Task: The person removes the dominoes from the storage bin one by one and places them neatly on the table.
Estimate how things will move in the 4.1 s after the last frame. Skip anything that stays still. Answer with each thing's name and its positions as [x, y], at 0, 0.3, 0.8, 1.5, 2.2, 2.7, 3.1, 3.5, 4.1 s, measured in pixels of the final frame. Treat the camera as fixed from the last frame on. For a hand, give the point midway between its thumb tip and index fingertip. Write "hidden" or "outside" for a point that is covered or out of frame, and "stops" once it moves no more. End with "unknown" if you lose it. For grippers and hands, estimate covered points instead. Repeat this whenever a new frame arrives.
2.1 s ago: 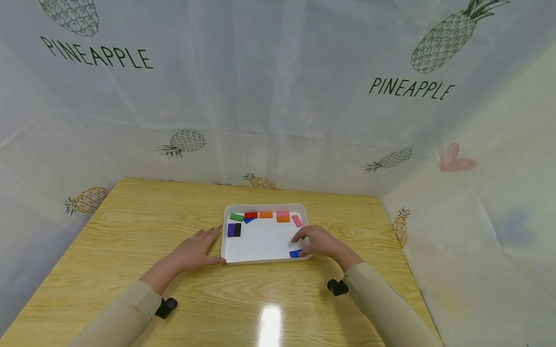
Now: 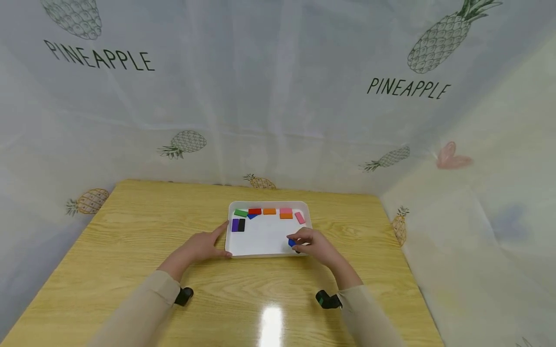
blue domino: [292, 242] [287, 248] [281, 256] [274, 267] stops
right hand: [291, 246] [287, 250] [280, 260] [271, 273] [269, 274] [269, 275] [270, 275] [281, 263] [288, 238]

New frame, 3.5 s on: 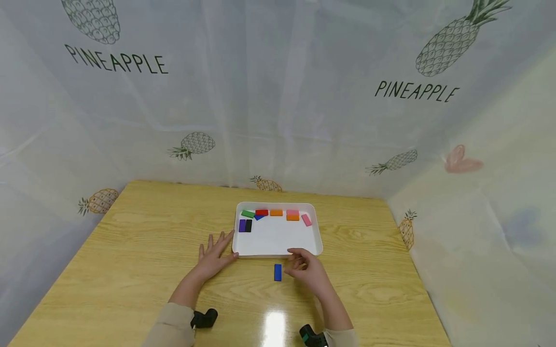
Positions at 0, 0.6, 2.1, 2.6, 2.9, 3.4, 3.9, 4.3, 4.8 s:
orange domino: [293, 218] [293, 218] [287, 224] [286, 230] [285, 233] [285, 235] [287, 239] [290, 240] [293, 248]
right hand: [288, 264] [295, 239] [283, 234] [283, 238] [283, 237] [284, 239] [287, 244] [289, 244] [293, 253]

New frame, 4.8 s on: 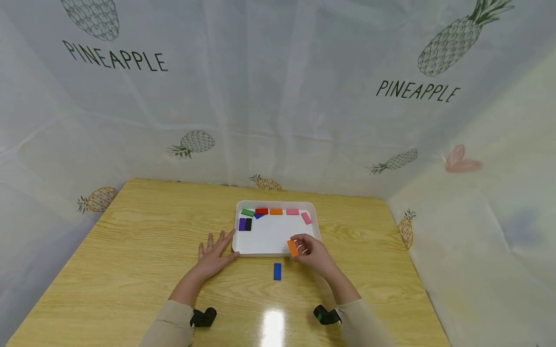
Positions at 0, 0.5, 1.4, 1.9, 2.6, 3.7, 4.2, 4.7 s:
orange domino: [293, 248] [295, 264] [292, 271] [291, 271] stops
right hand: [293, 252] [294, 269] [292, 277] [289, 277] [287, 277] [299, 265] [315, 236] [312, 224]

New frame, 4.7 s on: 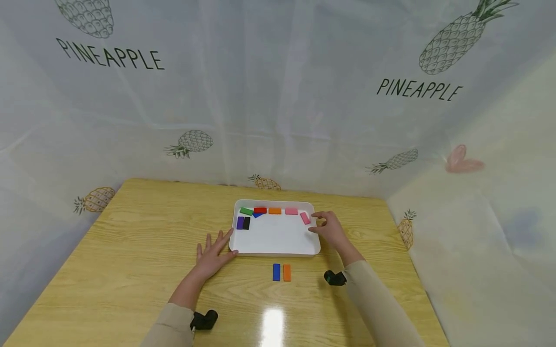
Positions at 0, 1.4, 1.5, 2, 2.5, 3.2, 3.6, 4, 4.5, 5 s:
pink domino: [305, 218] [304, 218] [304, 219] [306, 216] [304, 225] [299, 251] [300, 262] [300, 266] [299, 270] [298, 271]
right hand: [312, 225] [306, 220] [305, 221] [307, 217] [305, 227] [300, 255] [301, 267] [300, 273] [298, 275] [297, 277]

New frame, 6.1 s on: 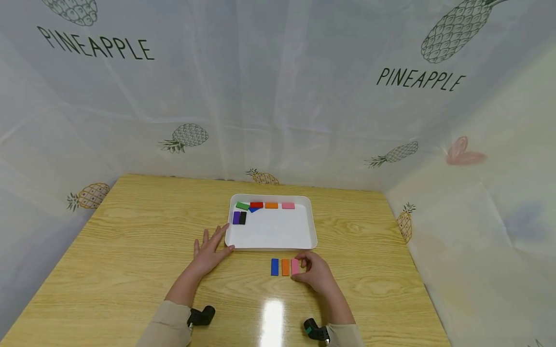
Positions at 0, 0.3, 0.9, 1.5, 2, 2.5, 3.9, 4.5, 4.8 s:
right hand: [295, 273] [295, 273] [295, 272] [284, 258] [267, 240] [258, 225] [243, 223] stops

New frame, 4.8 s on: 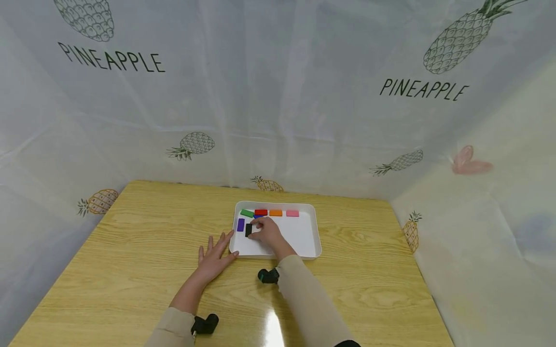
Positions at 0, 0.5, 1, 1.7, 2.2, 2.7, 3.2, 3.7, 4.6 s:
black domino: [248, 230] [251, 231] [250, 237] [260, 236] [270, 241] [281, 252] [298, 258] [313, 267] [310, 274]
right hand: [249, 233] [251, 233] [249, 239] [259, 235] [272, 241] [284, 252] [301, 260] [316, 270] [312, 278]

